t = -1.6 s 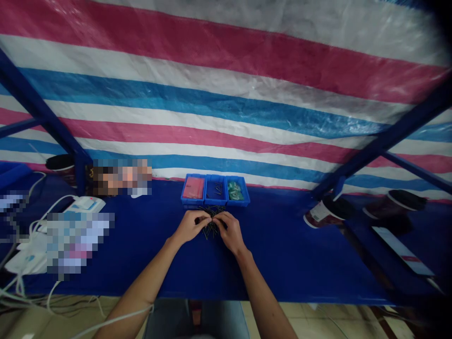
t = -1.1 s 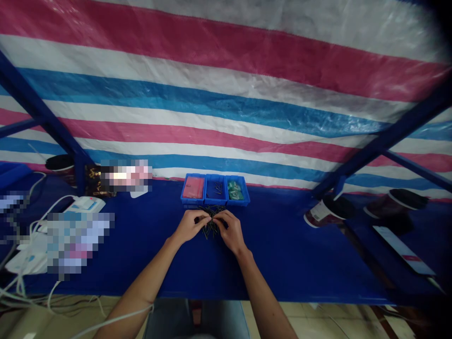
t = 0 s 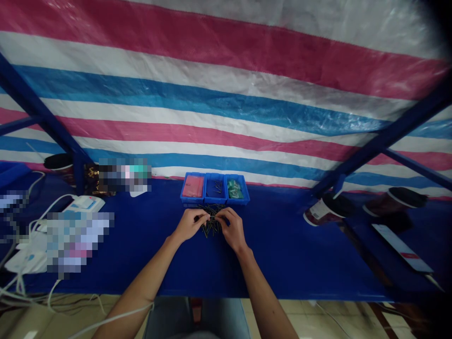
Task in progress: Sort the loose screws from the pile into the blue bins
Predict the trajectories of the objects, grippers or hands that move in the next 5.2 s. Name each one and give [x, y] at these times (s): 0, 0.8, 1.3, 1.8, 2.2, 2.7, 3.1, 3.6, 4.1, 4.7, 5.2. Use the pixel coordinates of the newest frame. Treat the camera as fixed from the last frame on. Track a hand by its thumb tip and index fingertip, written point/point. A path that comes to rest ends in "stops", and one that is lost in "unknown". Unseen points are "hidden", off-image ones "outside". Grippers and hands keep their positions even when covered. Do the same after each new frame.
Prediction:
small dark screw: [213, 218] [213, 217] [213, 217] [219, 191] hidden hidden hidden hidden hidden hidden hidden
small dark screw: hidden hidden hidden hidden hidden [224, 215] [212, 213] stops
left hand: [210, 215]/[210, 222] [210, 215]/[209, 222] [210, 215]/[209, 222] [204, 209]/[205, 215] [203, 207]/[205, 214] [204, 209]/[206, 213] [207, 212]/[207, 217] [210, 215]/[210, 220] stops
right hand: [218, 216]/[216, 218] [216, 216]/[213, 217] [218, 215]/[216, 221] [223, 191]/[222, 190] [228, 216]/[224, 215] [229, 214]/[226, 216] [217, 213]/[214, 215] [214, 217]/[209, 217] [214, 217]/[209, 217] [212, 216]/[211, 224] [215, 214]/[217, 229]

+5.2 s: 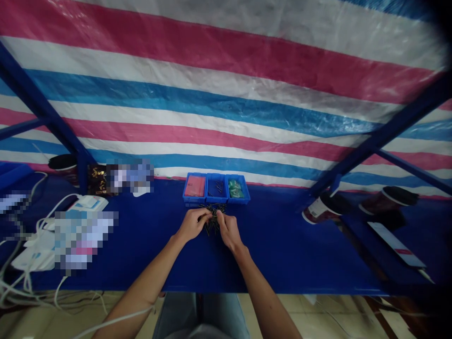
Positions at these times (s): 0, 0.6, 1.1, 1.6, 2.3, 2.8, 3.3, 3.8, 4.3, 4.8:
small dark screw: [214, 215] [213, 216] [213, 215] [212, 215] [213, 214] [220, 186] hidden hidden hidden hidden
small dark screw: hidden hidden hidden hidden hidden hidden hidden [228, 224] [212, 211] [212, 212]
left hand: [212, 215]/[212, 222] [212, 215]/[213, 219] [210, 213]/[208, 221] [210, 213]/[209, 221] [208, 210]/[204, 223] [207, 208]/[204, 219] [210, 211]/[209, 212] [210, 211]/[209, 212] [208, 208]/[208, 214] [211, 212]/[210, 220]
right hand: [218, 212]/[220, 228] [216, 215]/[218, 226] [216, 215]/[214, 216] [217, 216]/[213, 219] [220, 216]/[215, 219] [225, 188]/[223, 186] [235, 219]/[237, 219] [233, 224]/[232, 230] [217, 211]/[214, 213] [214, 215]/[211, 215]

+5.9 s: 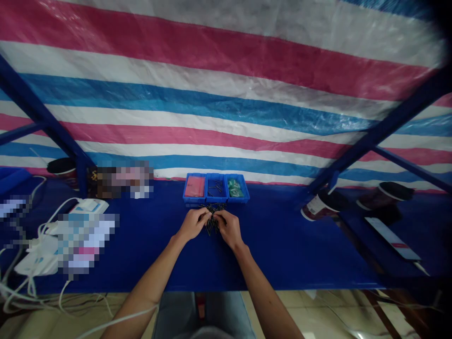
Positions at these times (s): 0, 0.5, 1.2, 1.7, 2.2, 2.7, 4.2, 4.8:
left hand: [211, 213]/[208, 223] [212, 215]/[210, 222] [212, 215]/[213, 219] [213, 215]/[209, 224] [211, 212]/[207, 223] [210, 211]/[209, 222] [206, 207]/[206, 216] [213, 213]/[212, 214]
right hand: [216, 215]/[212, 217] [216, 216]/[211, 215] [216, 215]/[213, 218] [216, 214]/[218, 225] [215, 216]/[211, 218] [220, 215]/[215, 218] [228, 216]/[226, 218] [219, 214]/[217, 216]

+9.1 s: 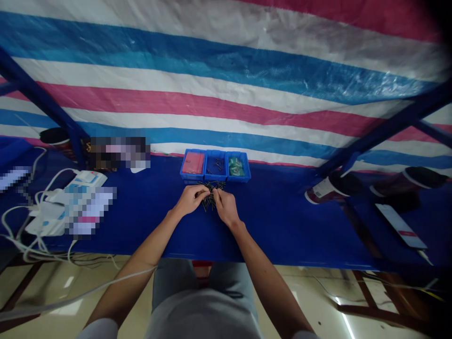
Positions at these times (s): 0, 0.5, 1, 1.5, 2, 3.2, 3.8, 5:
small dark screw: [212, 192] [209, 190] [219, 164] hidden hidden hidden hidden hidden
small dark screw: hidden hidden hidden hidden hidden [223, 191] [209, 187] [210, 189]
left hand: [210, 192]/[209, 196] [207, 189]/[206, 196] [202, 181]/[204, 189] [203, 183]/[204, 188] [204, 184]/[205, 189] [204, 184]/[206, 188] [207, 186]/[207, 192] [209, 189]/[209, 194]
right hand: [214, 190]/[215, 202] [213, 193]/[209, 195] [224, 169]/[222, 167] [224, 196]/[221, 194] [224, 194]/[221, 195] [226, 192]/[223, 193] [212, 189]/[209, 190] [212, 192]/[208, 192]

